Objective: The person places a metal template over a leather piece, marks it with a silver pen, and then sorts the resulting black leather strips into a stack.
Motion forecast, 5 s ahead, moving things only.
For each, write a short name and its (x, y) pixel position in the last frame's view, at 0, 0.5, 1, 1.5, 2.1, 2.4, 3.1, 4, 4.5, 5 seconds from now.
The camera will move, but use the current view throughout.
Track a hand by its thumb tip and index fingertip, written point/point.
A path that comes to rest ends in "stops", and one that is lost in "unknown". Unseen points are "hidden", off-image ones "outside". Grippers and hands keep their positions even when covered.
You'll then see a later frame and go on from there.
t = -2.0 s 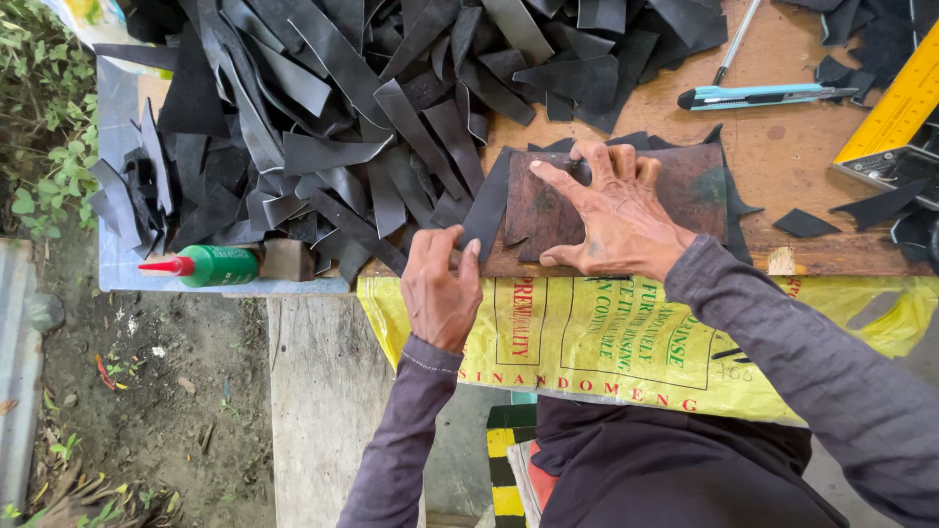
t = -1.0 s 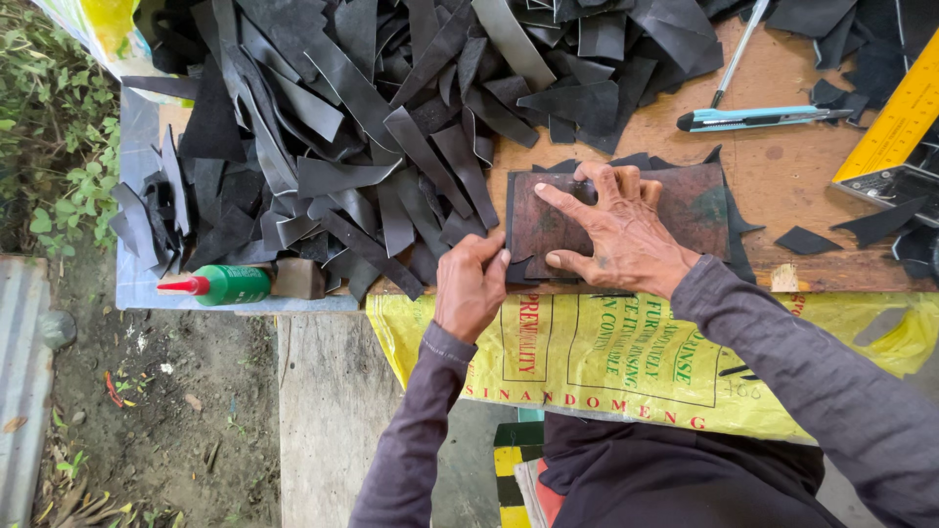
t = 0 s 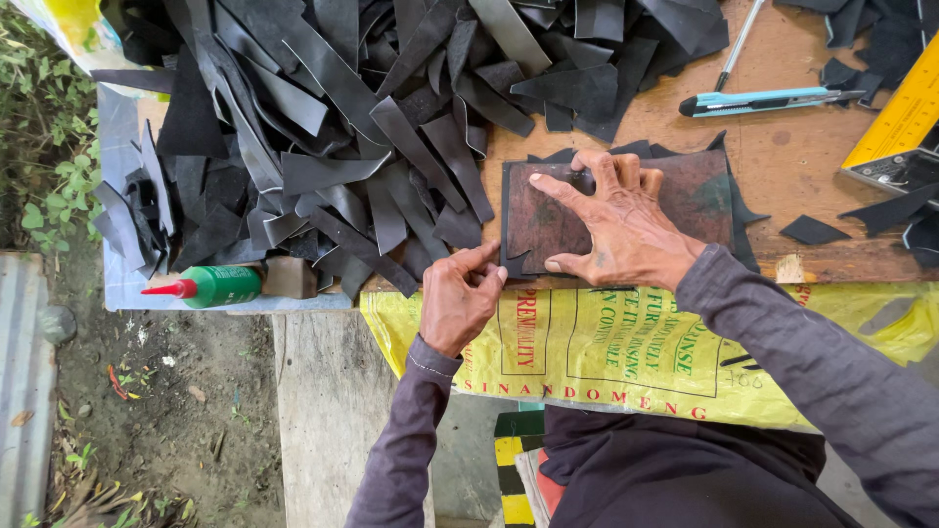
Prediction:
black leather strip: (506, 214) (506, 206) (504, 214) (506, 256) (505, 235) (506, 235) (503, 214) stops
left hand: (499, 270)/(493, 239) (528, 267)/(512, 237) (509, 267)/(496, 247) (525, 166)/(522, 155) (531, 152)/(523, 151) (528, 155)/(523, 153) (539, 285)/(527, 281) (537, 285)/(529, 284) (542, 284)/(529, 288) (509, 266)/(507, 256)

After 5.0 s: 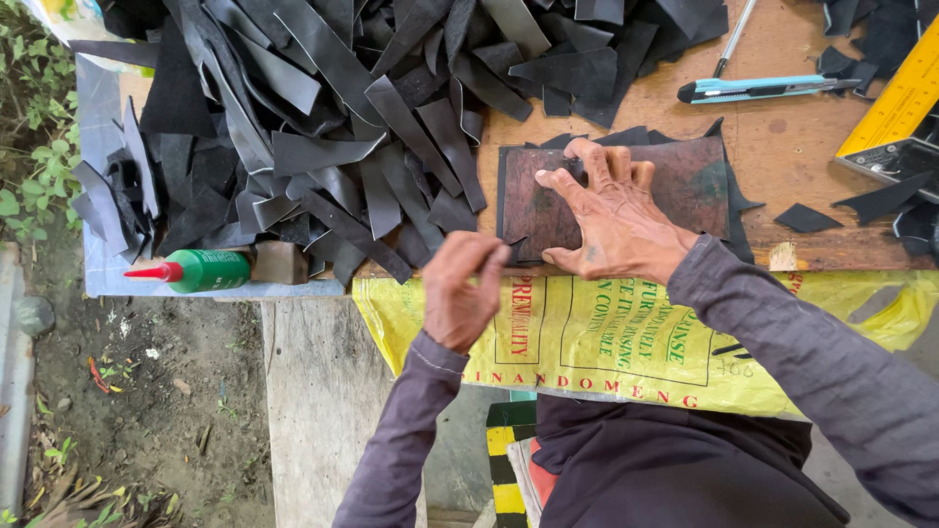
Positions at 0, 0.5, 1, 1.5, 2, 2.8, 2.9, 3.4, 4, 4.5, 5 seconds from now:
black leather strip: (502, 198) (502, 197) (507, 196) (503, 168) (554, 158) stops
left hand: (506, 252)/(503, 242) (492, 226)/(492, 195) (490, 217)/(496, 176) (514, 239)/(514, 190) (559, 241)/(547, 185) (575, 254)/(603, 190) (574, 259)/(603, 191) (574, 258)/(601, 191) (575, 260)/(601, 195) (634, 254)/(660, 190) (623, 253)/(677, 204)
right hand: (551, 262)/(545, 181) (550, 262)/(532, 172) (542, 256)/(533, 171) (542, 250)/(532, 170) (574, 251)/(570, 189) (731, 235)/(715, 204) (731, 238)/(714, 206) (730, 239)/(716, 203) (685, 237)/(672, 185) (700, 247)/(687, 195) (775, 225)/(762, 179)

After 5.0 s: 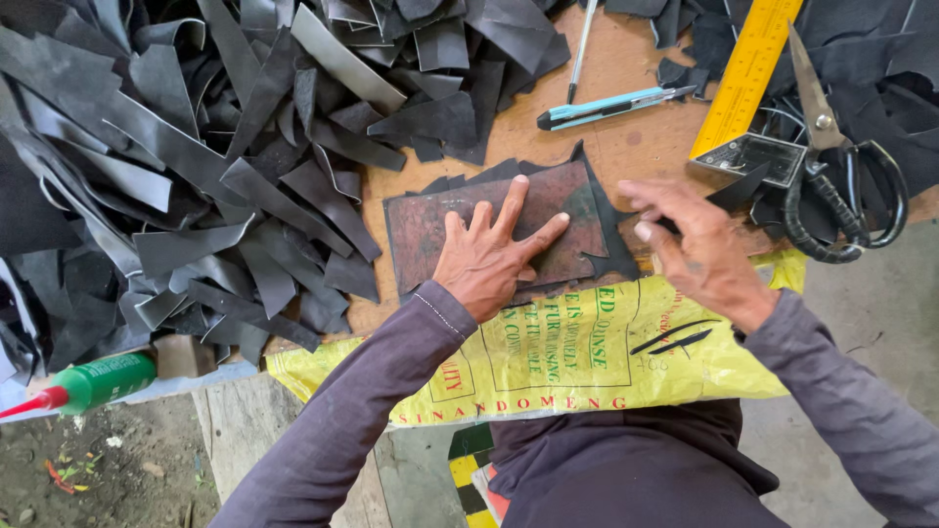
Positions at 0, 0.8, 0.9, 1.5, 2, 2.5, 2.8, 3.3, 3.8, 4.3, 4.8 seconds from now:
black leather strip: (392, 246) (392, 246) (392, 246) (392, 246) (392, 246) (392, 246) (392, 246) (392, 246) (392, 246) (392, 246) (367, 253)
left hand: (528, 272)/(563, 220) (528, 275)/(548, 215) (507, 272)/(520, 212) (431, 304)/(434, 225) (431, 303)/(434, 227) (437, 286)/(457, 252) (486, 314)/(474, 291) (480, 309)/(484, 287) (484, 319)/(489, 291) (460, 297)/(475, 286) (425, 287)/(398, 251)
right hand: (647, 227)/(624, 188) (586, 263)/(570, 216) (582, 265)/(568, 216) (605, 263)/(578, 220) (609, 263)/(577, 222) (545, 292)/(515, 281) (520, 290)/(516, 279) (522, 292)/(517, 281) (521, 291)/(514, 281) (500, 290)/(501, 260) (478, 295)/(462, 240)

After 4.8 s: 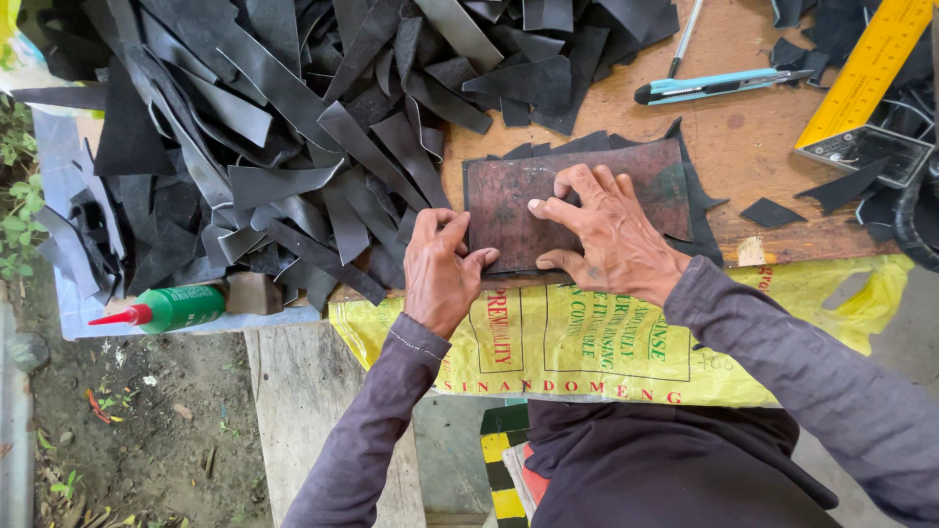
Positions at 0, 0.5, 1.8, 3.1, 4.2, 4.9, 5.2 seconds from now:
black leather strip: (467, 199) (466, 192) (462, 220) (462, 206) (478, 197) stops
left hand: (489, 254)/(468, 214) (491, 255)/(470, 204) (476, 284)/(466, 271) (465, 226)/(457, 175) (512, 264)/(511, 193) (537, 268)/(553, 200) (535, 264)/(545, 212)
right hand: (544, 268)/(536, 210) (525, 263)/(506, 197) (521, 269)/(497, 198) (521, 267)/(496, 198) (543, 226)/(534, 187) (553, 267)/(518, 152) (550, 273)/(525, 151)

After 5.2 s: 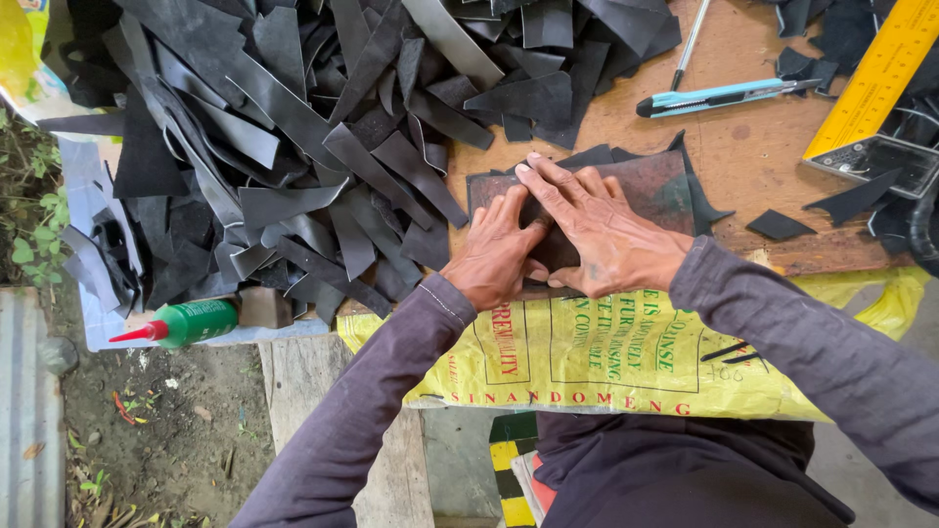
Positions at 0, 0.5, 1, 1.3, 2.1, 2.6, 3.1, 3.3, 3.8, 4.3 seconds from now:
left hand: (540, 277)/(549, 226) (564, 269)/(583, 206) (570, 263)/(632, 211) (569, 263)/(635, 211) (574, 273)/(601, 206) (558, 288)/(602, 213) (561, 288)/(602, 213) (563, 287)/(604, 213) (567, 285)/(617, 212) (591, 251)/(653, 229)
right hand: (555, 287)/(528, 168) (574, 269)/(565, 170) (720, 250)/(718, 171) (699, 259)/(694, 174) (699, 264)/(687, 221) (695, 275)/(685, 220) (696, 272)/(688, 220) (695, 271)/(687, 219) (698, 267)/(689, 215) (720, 253)/(705, 216)

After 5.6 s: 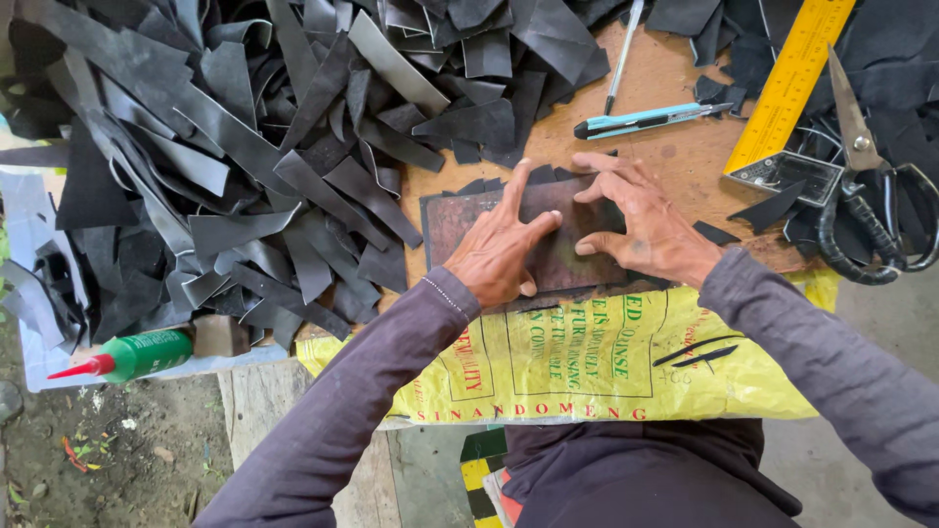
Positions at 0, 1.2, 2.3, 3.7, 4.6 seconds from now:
left hand: (520, 290)/(559, 217) (501, 276)/(491, 200) (442, 271)/(423, 228) (443, 270)/(428, 229) (508, 237)/(509, 211)
right hand: (580, 251)/(581, 202) (514, 272)/(499, 226) (494, 278)/(485, 206) (480, 286)/(465, 209) (485, 290)/(475, 226)

